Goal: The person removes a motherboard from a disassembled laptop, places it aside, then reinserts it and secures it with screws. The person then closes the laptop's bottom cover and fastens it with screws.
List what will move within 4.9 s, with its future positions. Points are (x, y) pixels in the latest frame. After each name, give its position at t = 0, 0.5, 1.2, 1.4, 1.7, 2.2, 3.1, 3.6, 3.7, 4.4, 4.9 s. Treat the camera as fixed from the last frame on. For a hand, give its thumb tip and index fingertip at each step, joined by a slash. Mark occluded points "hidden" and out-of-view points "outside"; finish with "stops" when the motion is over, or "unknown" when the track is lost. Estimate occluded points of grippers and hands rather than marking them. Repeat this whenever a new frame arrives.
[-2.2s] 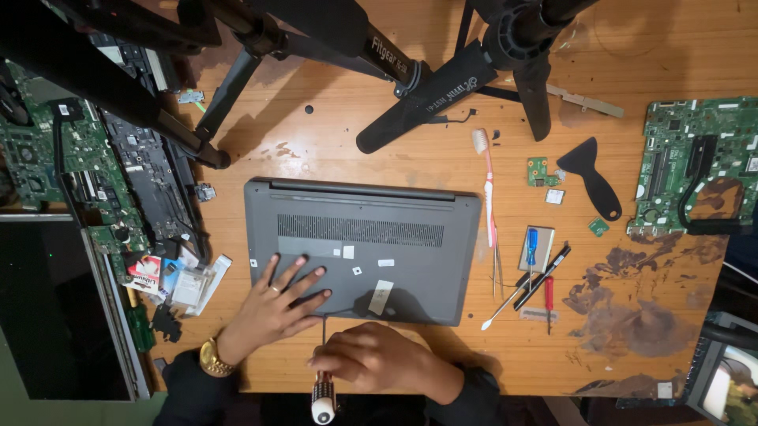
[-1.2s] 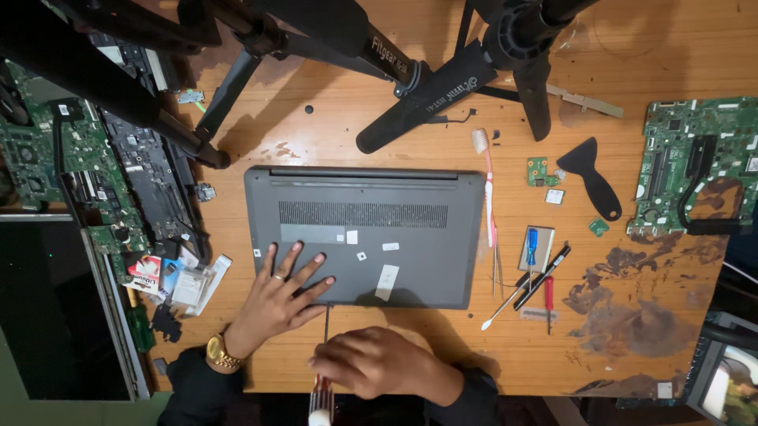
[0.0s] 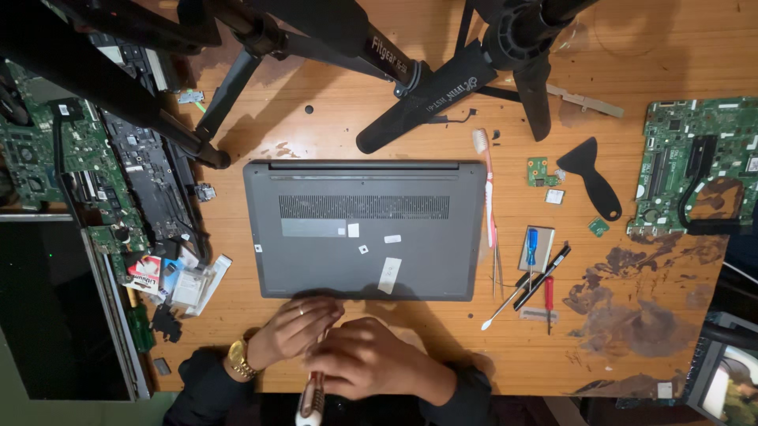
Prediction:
screwdriver with white-capped handle: (315, 382) (308, 382) (310, 379) (312, 378) (303, 376) (306, 378) (316, 383) (314, 390) (295, 400) (240, 361) (226, 359)
left hand: (332, 330)/(335, 312) (327, 333)/(328, 317) (323, 330)/(324, 314) (328, 327)/(328, 312) (327, 327)/(327, 312) (326, 325)/(325, 311) (332, 322)/(330, 311) (324, 328)/(326, 321) (301, 336)/(303, 330) (263, 318)/(267, 309) (235, 320)/(214, 304)
right hand: (307, 388)/(311, 367) (310, 378)/(308, 365) (306, 377)/(314, 358) (306, 373)/(314, 353) (312, 369)/(309, 355) (309, 373)/(308, 357) (300, 386)/(318, 367) (299, 394)/(316, 374) (285, 395)/(285, 377) (240, 356)/(237, 345) (219, 364)/(217, 349)

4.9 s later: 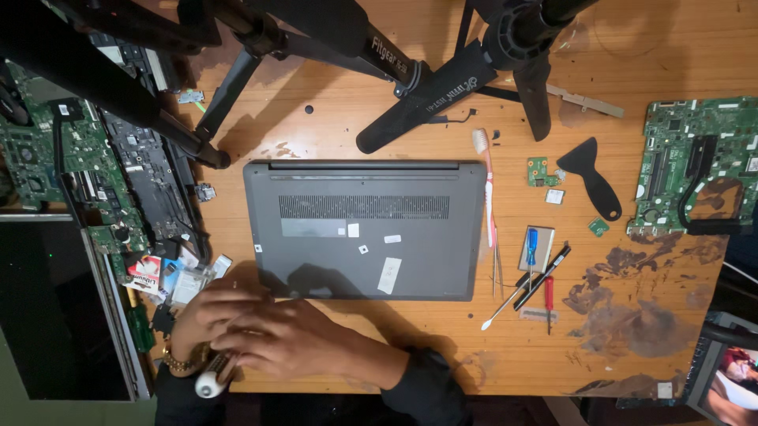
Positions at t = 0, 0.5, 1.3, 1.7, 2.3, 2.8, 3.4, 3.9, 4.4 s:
screwdriver with white-capped handle: (225, 357) (226, 359) (232, 364) (231, 354) (217, 310) (205, 305) (203, 314) (209, 318) (207, 322)
left hand: (234, 318)/(213, 302) (233, 335)/(210, 305) (254, 300)/(255, 288) (239, 309)/(244, 297) (244, 275)/(237, 257) (251, 242)/(245, 234) (237, 240)/(235, 231) (239, 256)/(237, 246) (236, 245)/(236, 237)
right hand: (218, 362)/(216, 347) (233, 364)/(226, 345) (244, 359)/(233, 348) (227, 352)/(234, 340) (225, 288)/(226, 284) (213, 299)/(210, 288) (217, 313)/(206, 295) (215, 317)/(215, 297) (215, 318)/(212, 298)

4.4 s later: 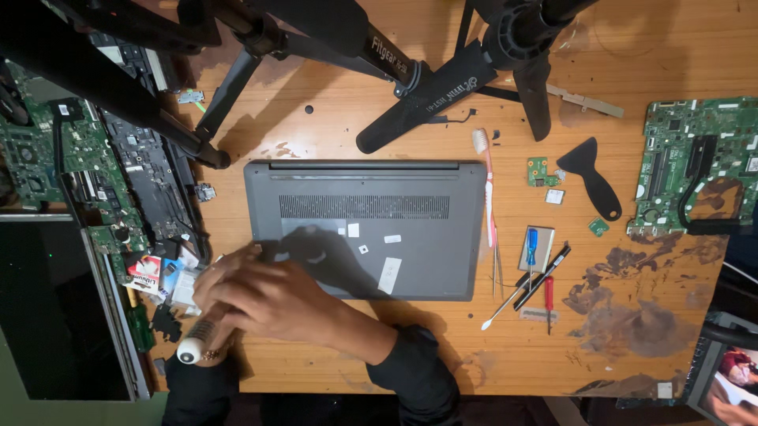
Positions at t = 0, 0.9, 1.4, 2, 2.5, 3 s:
screwdriver with white-capped handle: (207, 322) (206, 321) (254, 352) (361, 289) (364, 302) (363, 300)
left hand: (236, 245)/(236, 236) (239, 252)/(238, 249) (294, 296)/(294, 273) (355, 261)/(357, 255) stops
right hand: (215, 318)/(212, 297) (225, 315)/(209, 304) (275, 333)/(273, 316) (358, 285)/(359, 269) (367, 298)/(361, 276) (366, 300)/(357, 275)

